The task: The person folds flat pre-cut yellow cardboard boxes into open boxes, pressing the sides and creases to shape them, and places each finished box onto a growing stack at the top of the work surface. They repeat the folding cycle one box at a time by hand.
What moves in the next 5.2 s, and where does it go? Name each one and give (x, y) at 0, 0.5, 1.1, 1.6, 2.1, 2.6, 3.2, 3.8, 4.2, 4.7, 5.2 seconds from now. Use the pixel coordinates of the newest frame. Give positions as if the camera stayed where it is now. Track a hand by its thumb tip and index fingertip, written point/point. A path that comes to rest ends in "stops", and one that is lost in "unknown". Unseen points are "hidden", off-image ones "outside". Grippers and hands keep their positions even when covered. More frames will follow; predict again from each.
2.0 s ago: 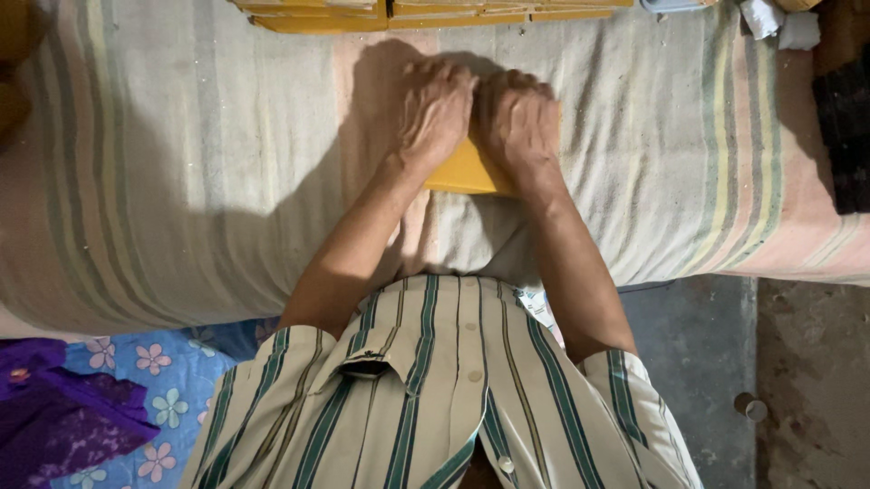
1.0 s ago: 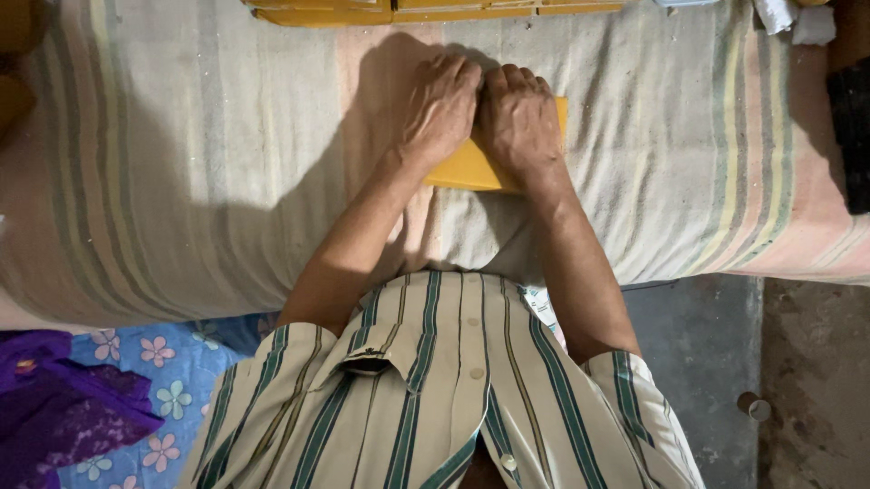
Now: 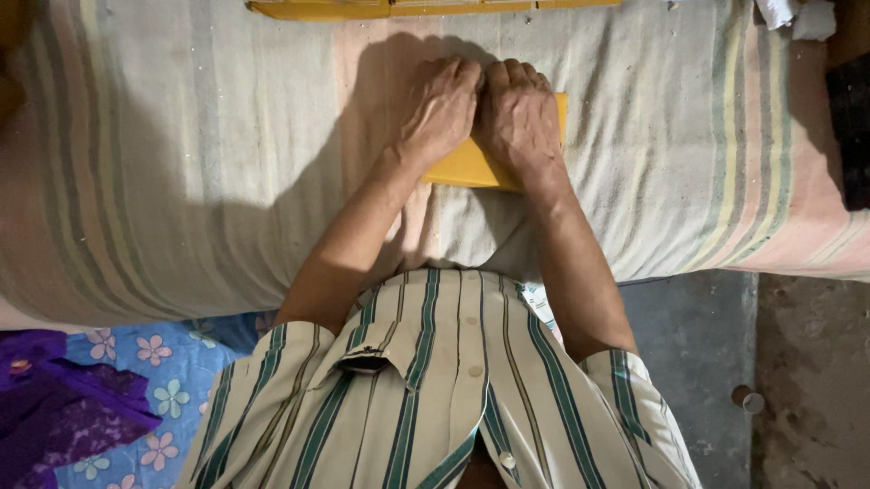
left hand: (474, 86)/(473, 77) (468, 84)/(473, 74) (471, 79)/(468, 73) (470, 84)/(466, 82) (469, 91)/(475, 84) (469, 74)/(460, 78) (472, 78)/(468, 84) (477, 78)/(468, 91) (471, 77)/(475, 71) (470, 126)/(466, 70) (461, 202)/(460, 106)
right hand: (487, 97)/(492, 92) (482, 88)/(490, 87) (483, 88)/(498, 88) (486, 85)/(501, 88) (503, 83)/(510, 92) (509, 81)/(518, 83) (496, 88)/(509, 88) (496, 78)/(514, 68) (496, 85)/(504, 84) (463, 146)/(501, 67) (462, 196)/(493, 94)

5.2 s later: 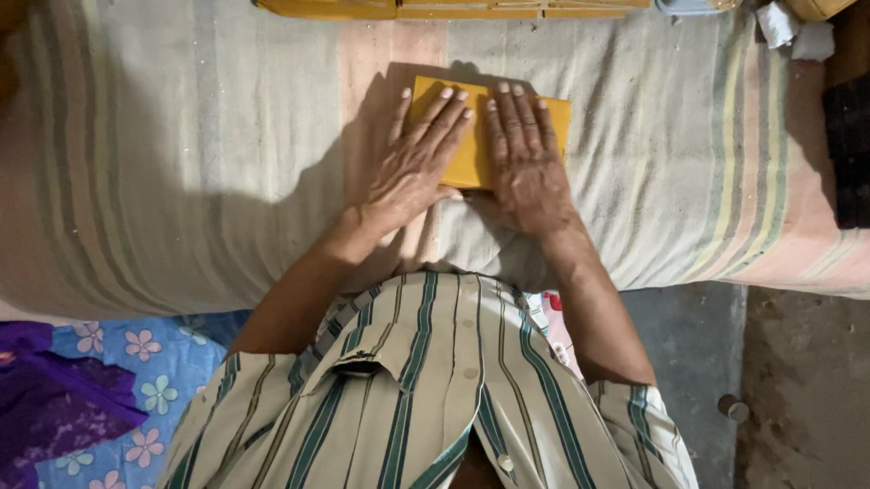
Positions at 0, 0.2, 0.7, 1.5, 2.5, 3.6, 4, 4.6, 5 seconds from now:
left hand: (459, 206)/(462, 110) (442, 194)/(439, 102) (439, 191)/(437, 109) (460, 178)/(463, 114) (440, 179)/(429, 119) (443, 87)/(434, 76) (450, 96)/(460, 73) (465, 95)/(463, 73) (485, 140)/(477, 81)
right hand: (460, 200)/(496, 99) (490, 193)/(546, 107) (490, 197)/(540, 113) (471, 181)/(514, 99) (505, 186)/(546, 115) (454, 86)/(470, 85) (535, 105)/(559, 93) (411, 178)/(457, 100) (484, 193)/(537, 107)

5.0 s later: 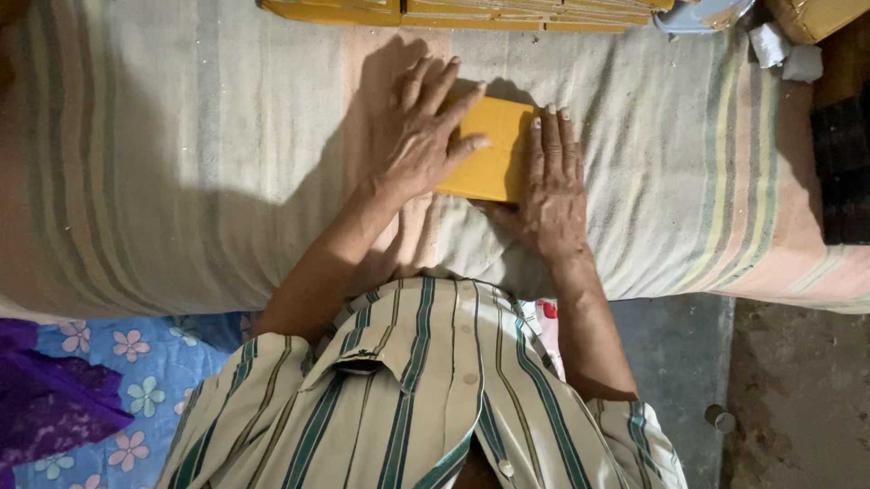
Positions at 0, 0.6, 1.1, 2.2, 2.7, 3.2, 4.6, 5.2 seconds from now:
left hand: (484, 148)/(476, 90) (514, 221)/(533, 102) (501, 202)/(495, 95) (471, 69)/(454, 75) (468, 71)/(452, 83) (443, 91)/(429, 73) outside outside
right hand: (481, 200)/(536, 118) (525, 153)/(545, 109) (519, 154)/(553, 107) (469, 121)/(489, 97) (557, 117)/(584, 96) (480, 123)/(502, 75) (552, 161)/(560, 124) (530, 166)/(555, 130)

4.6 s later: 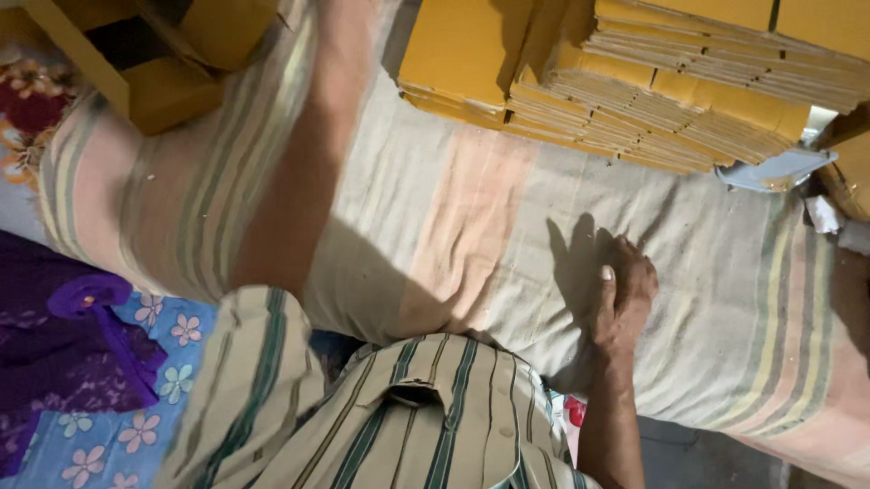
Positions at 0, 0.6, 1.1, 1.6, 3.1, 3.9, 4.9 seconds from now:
yellow cardboard box: (465, 41) (465, 41) (465, 41) (465, 41) (430, 57) (584, 226) (576, 222)
left hand: (411, 6)/outside (428, 82)/(389, 57) (488, 56)/(466, 18) (372, 26)/(364, 39) (350, 6)/outside (467, 152)/(466, 150) (447, 178)/(463, 187)
right hand: (605, 269)/(618, 239) (583, 269)/(611, 244) (577, 269)/(606, 246) (571, 270)/(597, 249) (574, 268)/(594, 246) (662, 272)/(672, 264) (694, 292)/(671, 253)

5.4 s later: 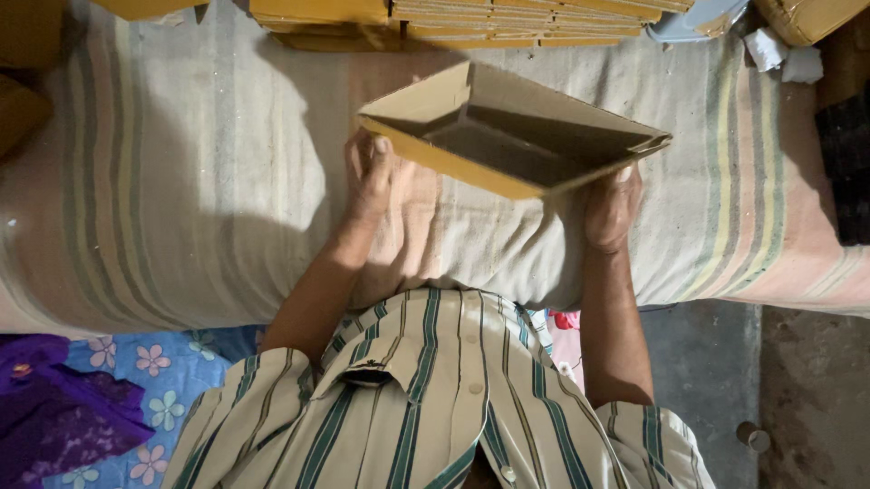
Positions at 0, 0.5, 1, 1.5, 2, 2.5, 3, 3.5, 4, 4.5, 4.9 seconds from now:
yellow cardboard box: (510, 133) (513, 128) (500, 119) (499, 117) (501, 118) (496, 118) (494, 119) (498, 122) (498, 125) (508, 134) (503, 136)
left hand: (380, 136)/(389, 140) (416, 183)/(415, 163) (379, 182)/(376, 106) (414, 177)/(403, 88) (415, 170)/(396, 86) (418, 168)/(404, 92) (421, 168)/(399, 87) (424, 166)/(406, 83) (433, 156)/(449, 125) (439, 135)/(448, 109) (437, 131)/(423, 84)
right hand: (621, 171)/(603, 135) (571, 160)/(565, 138) (604, 189)/(631, 106) (545, 189)/(607, 121) (538, 184)/(604, 104) (546, 179)/(586, 111) (520, 181)/(536, 143) (559, 195)/(544, 188) (558, 188)/(544, 187) (573, 157)/(564, 167) (570, 158)/(608, 113)

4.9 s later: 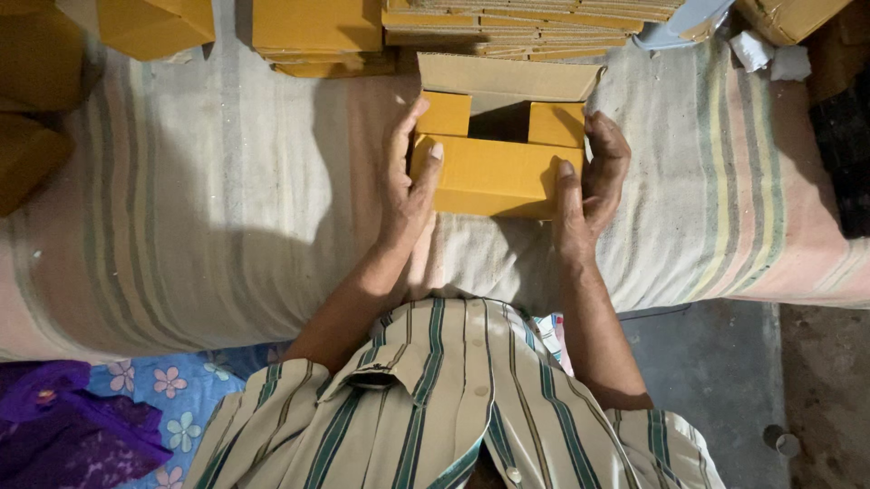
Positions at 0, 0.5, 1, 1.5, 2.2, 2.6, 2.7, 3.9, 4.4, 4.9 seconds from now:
left hand: (434, 147)/(419, 103) (437, 142)/(408, 56) (455, 136)/(436, 78) (414, 128)/(425, 78) (498, 111)/(488, 57) (488, 106)/(467, 57) (519, 111)/(510, 62) (463, 107)/(443, 60) (486, 111)/(474, 83) (442, 95)/(448, 74)
right hand: (565, 166)/(600, 121) (562, 152)/(627, 66) (549, 140)/(569, 96) (425, 150)/(439, 89) (521, 137)/(560, 85) (519, 142)/(555, 87) (528, 139)/(557, 86) (533, 148)/(563, 92) (533, 148)/(564, 94) (464, 122)/(479, 96)

